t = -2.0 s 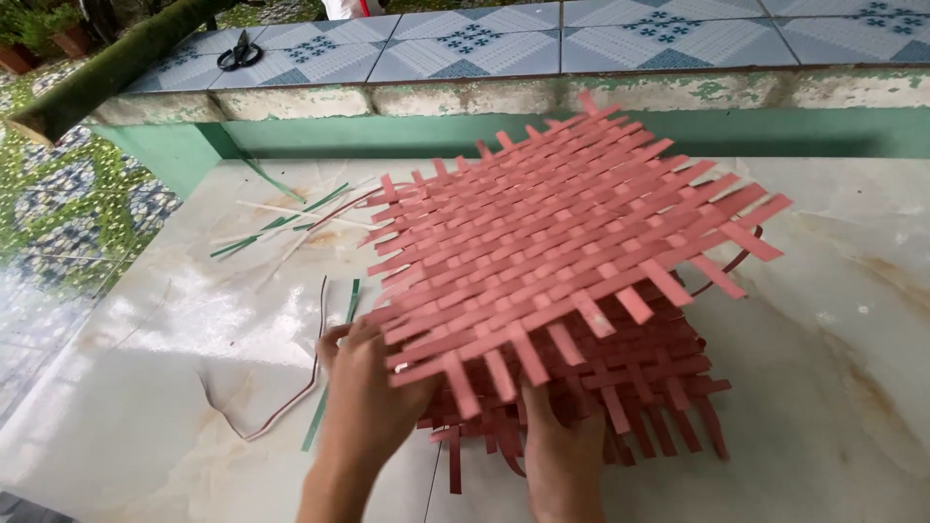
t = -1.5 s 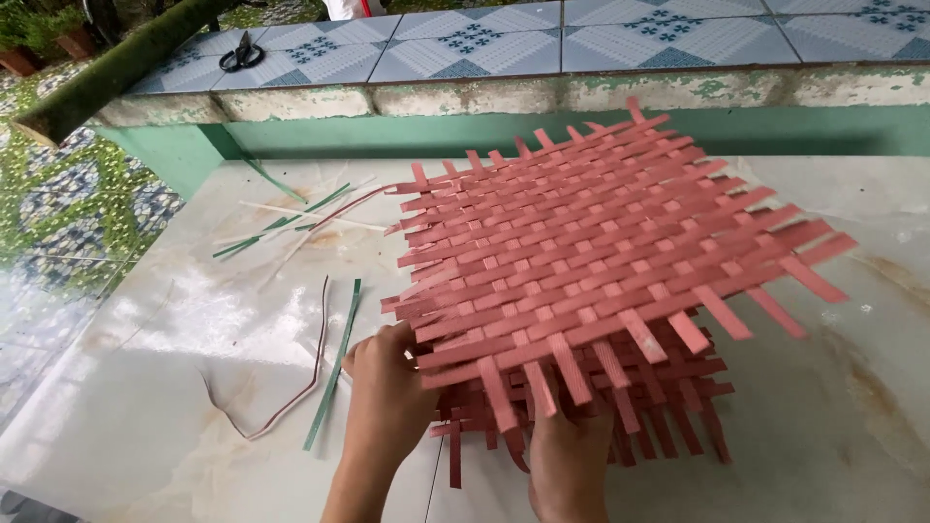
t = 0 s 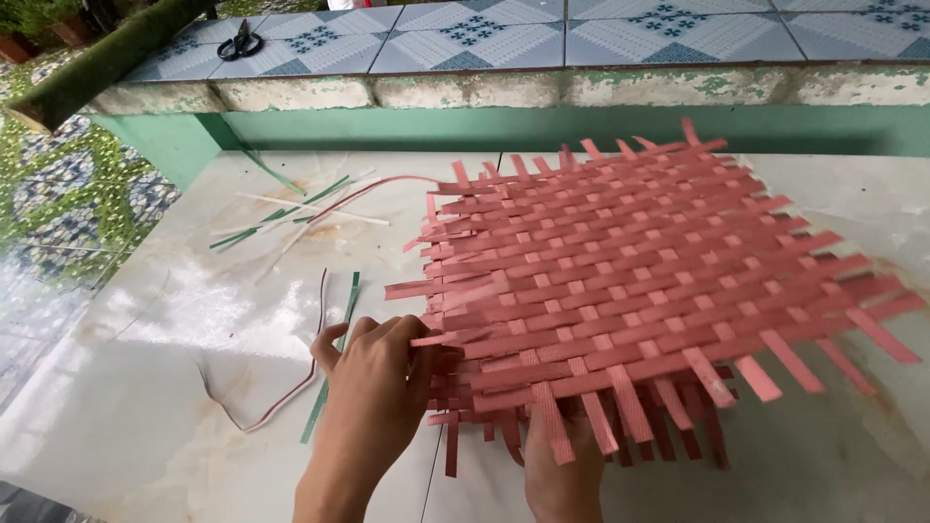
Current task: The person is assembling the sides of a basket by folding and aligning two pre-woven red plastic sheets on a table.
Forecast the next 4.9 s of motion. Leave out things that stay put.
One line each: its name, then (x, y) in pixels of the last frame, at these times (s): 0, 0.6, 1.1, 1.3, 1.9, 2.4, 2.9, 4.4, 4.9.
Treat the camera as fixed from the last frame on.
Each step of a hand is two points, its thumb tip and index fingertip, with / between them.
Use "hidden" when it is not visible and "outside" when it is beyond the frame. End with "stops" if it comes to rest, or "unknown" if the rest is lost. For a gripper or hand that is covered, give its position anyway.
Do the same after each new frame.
red woven plastic sheet: (625, 276) (636, 248) (570, 193) (562, 181) (562, 184) (570, 183) (569, 176) (573, 182) (583, 190)
red woven plastic sheet: (581, 400) (557, 364) (561, 308) (560, 302) (559, 305) (566, 303) (562, 297) (571, 304) (573, 311)
left hand: (417, 349)/(425, 370) (469, 349)/(450, 383) (481, 340)/(462, 373) (482, 339)/(461, 371) (480, 343)/(459, 372) (485, 340)/(469, 370) (481, 340)/(472, 367) (460, 328)/(444, 370) (463, 337)/(462, 379)
right hand: (545, 393)/(546, 442) (541, 381)/(529, 403) (538, 359)/(518, 397) (538, 359)/(522, 404) (536, 350)/(532, 411) (540, 350)/(535, 399) (538, 349)/(532, 385) (547, 350)/(541, 349) (549, 362)/(544, 348)

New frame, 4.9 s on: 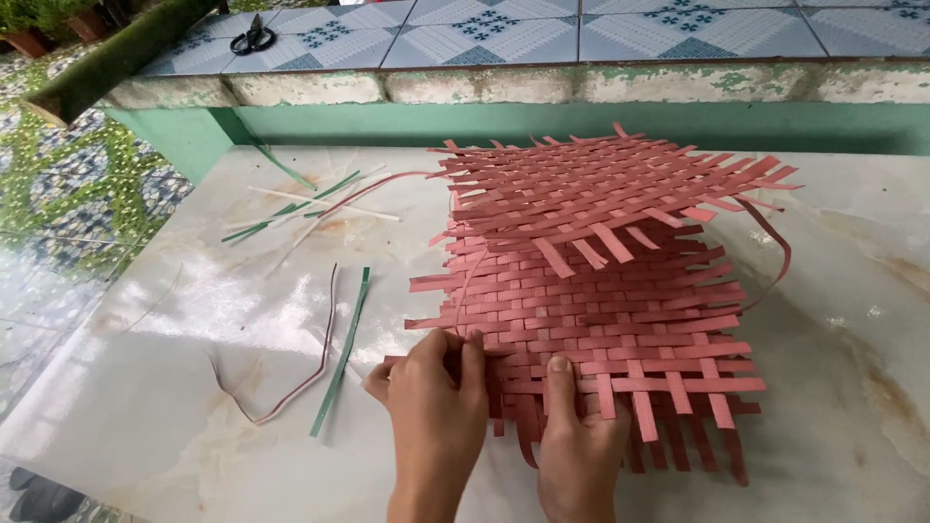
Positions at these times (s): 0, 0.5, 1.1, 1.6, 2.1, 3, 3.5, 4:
red woven plastic sheet: (596, 189) (596, 186) (583, 196) (586, 195) (586, 195) (569, 182) (632, 202) (602, 229)
red woven plastic sheet: (584, 312) (585, 311) (588, 318) (590, 318) (589, 318) (580, 307) (615, 377) (615, 377)
left hand: (471, 336)/(469, 378) (489, 339)/(486, 373) (472, 341)/(471, 384) (490, 342)/(488, 373) (487, 333)/(492, 367) (462, 205)/(480, 208) (454, 243)/(445, 255) (419, 266)/(439, 264)
right hand: (558, 363)/(553, 348) (561, 356)/(554, 337) (560, 358)/(549, 344) (560, 358)/(556, 337) (559, 361)/(552, 341) (529, 368)/(567, 437) unknown

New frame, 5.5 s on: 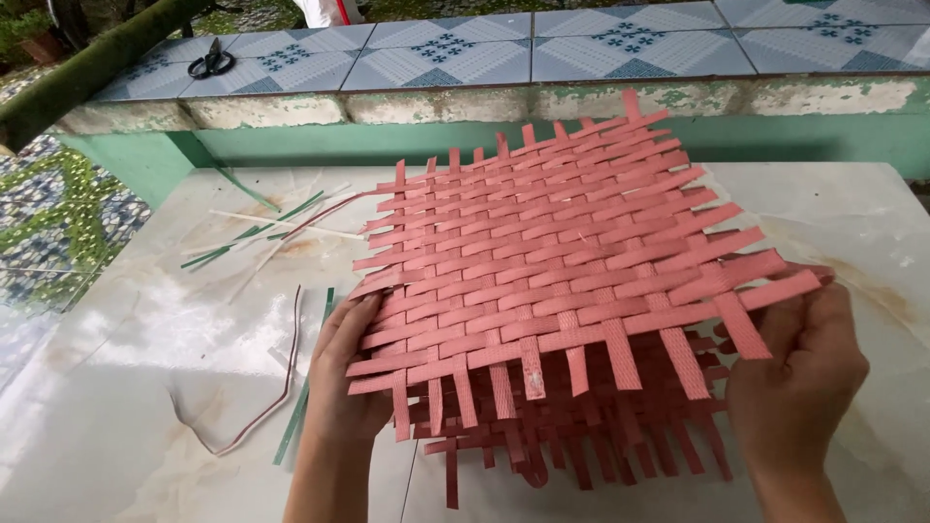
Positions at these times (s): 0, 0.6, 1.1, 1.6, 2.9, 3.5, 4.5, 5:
red woven plastic sheet: (549, 259) (557, 259) (563, 241) (543, 232) (464, 246) (455, 292) (438, 289) (439, 296)
red woven plastic sheet: (559, 400) (559, 400) (559, 400) (559, 400) (559, 400) (559, 400) (559, 400) (576, 334)
left hand: (370, 312)/(376, 294) (386, 296)/(398, 299) (383, 302)/(389, 289) (387, 303)/(399, 307) (298, 301)/(368, 280) (313, 355)/(323, 349) unknown
right hand: (800, 291)/(771, 296) (847, 292)/(806, 280) (776, 300)/(782, 258) (675, 327)/(702, 306) (664, 358)/(669, 354) (670, 359)/(664, 354) stops

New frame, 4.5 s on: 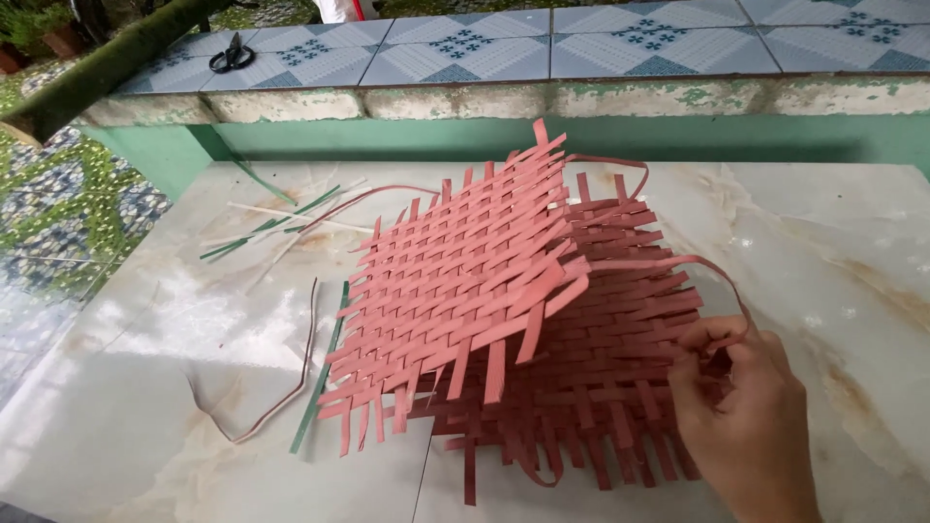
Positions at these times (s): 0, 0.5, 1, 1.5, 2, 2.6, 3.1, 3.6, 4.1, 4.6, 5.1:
red woven plastic sheet: (453, 283) (454, 290) (448, 289) (452, 262) (456, 291) (447, 282) (454, 277) (467, 284) (459, 287) (455, 281) (454, 281)
red woven plastic sheet: (589, 334) (592, 331) (585, 323) (564, 321) (584, 329) (572, 322) (572, 322) (595, 328) (583, 326) (577, 322) (575, 322)
right hand: (687, 359)/(681, 356) (689, 358)/(684, 357) (692, 353)/(687, 350) (686, 348)/(680, 343) (675, 344)/(670, 337) (662, 355)/(659, 346) (665, 361)/(661, 351) (684, 361)/(679, 349) (674, 360)/(670, 348) (671, 363)/(667, 350) (665, 359)/(661, 345)

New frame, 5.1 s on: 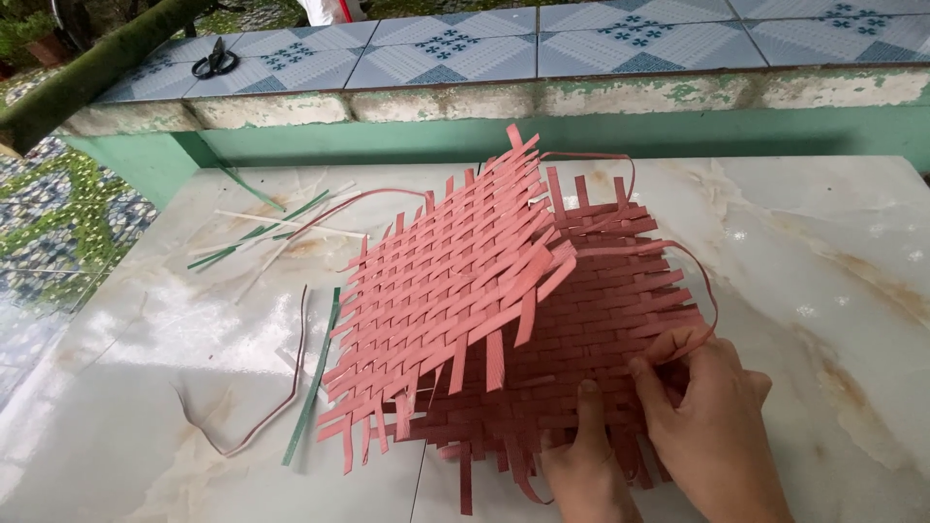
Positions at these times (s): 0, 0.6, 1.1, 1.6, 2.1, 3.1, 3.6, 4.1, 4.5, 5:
red woven plastic sheet: (443, 288) (458, 291) (461, 298) (446, 278) (461, 287) (449, 253) (447, 254) (443, 253) (445, 256) (450, 259)
red woven plastic sheet: (567, 327) (585, 334) (597, 338) (567, 327) (592, 332) (556, 320) (558, 322) (560, 319) (561, 322) (566, 325)
left hand: (608, 340)/(590, 378) (609, 345)/(594, 389) (603, 339)/(590, 392) (602, 357)/(592, 411) (598, 357)/(589, 420) (578, 353)/(571, 430) (591, 359)/(586, 441) (594, 379)/(592, 457) (597, 383)/(610, 451) (611, 374)/(607, 467)
right hand: (659, 362)/(655, 348) (680, 365)/(674, 349) (685, 363)/(679, 348) (683, 360)/(676, 344) (682, 377)/(674, 359) (601, 463)/(599, 440) (628, 472)/(622, 446) (634, 467)/(628, 444) (629, 469)/(623, 451) (663, 472)/(671, 439)

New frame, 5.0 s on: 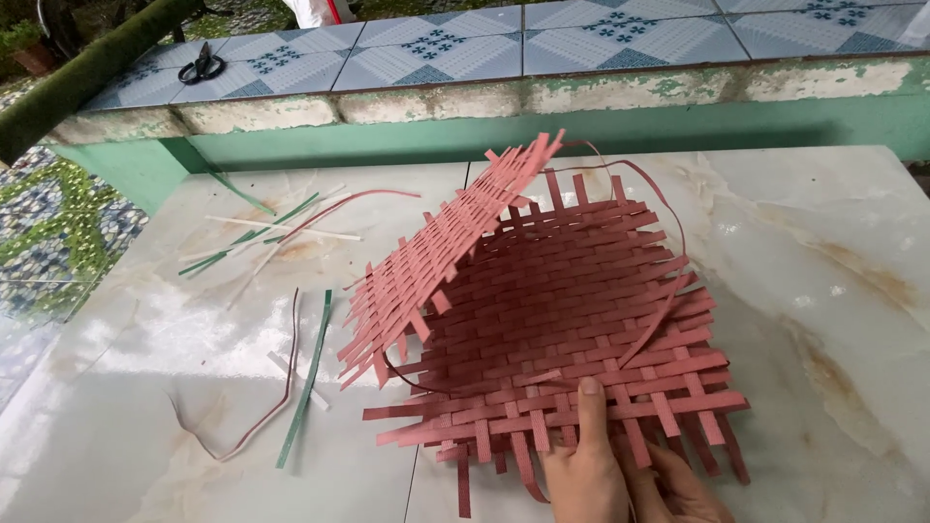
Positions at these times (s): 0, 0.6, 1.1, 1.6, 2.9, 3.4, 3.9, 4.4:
left hand: (601, 366)/(598, 458) (598, 382)/(590, 458) (602, 384)/(590, 456) (603, 386)/(587, 458) (615, 383)/(599, 467) (616, 389)/(599, 463) (618, 392)/(608, 458) (621, 396)/(609, 460)
right hand: (657, 463)/(665, 430) (702, 359)/(718, 341) (672, 305)/(683, 306) (671, 321)/(679, 329) (654, 362)/(657, 375) (653, 374)/(655, 383) (649, 369)/(652, 378) (649, 370)/(649, 378)

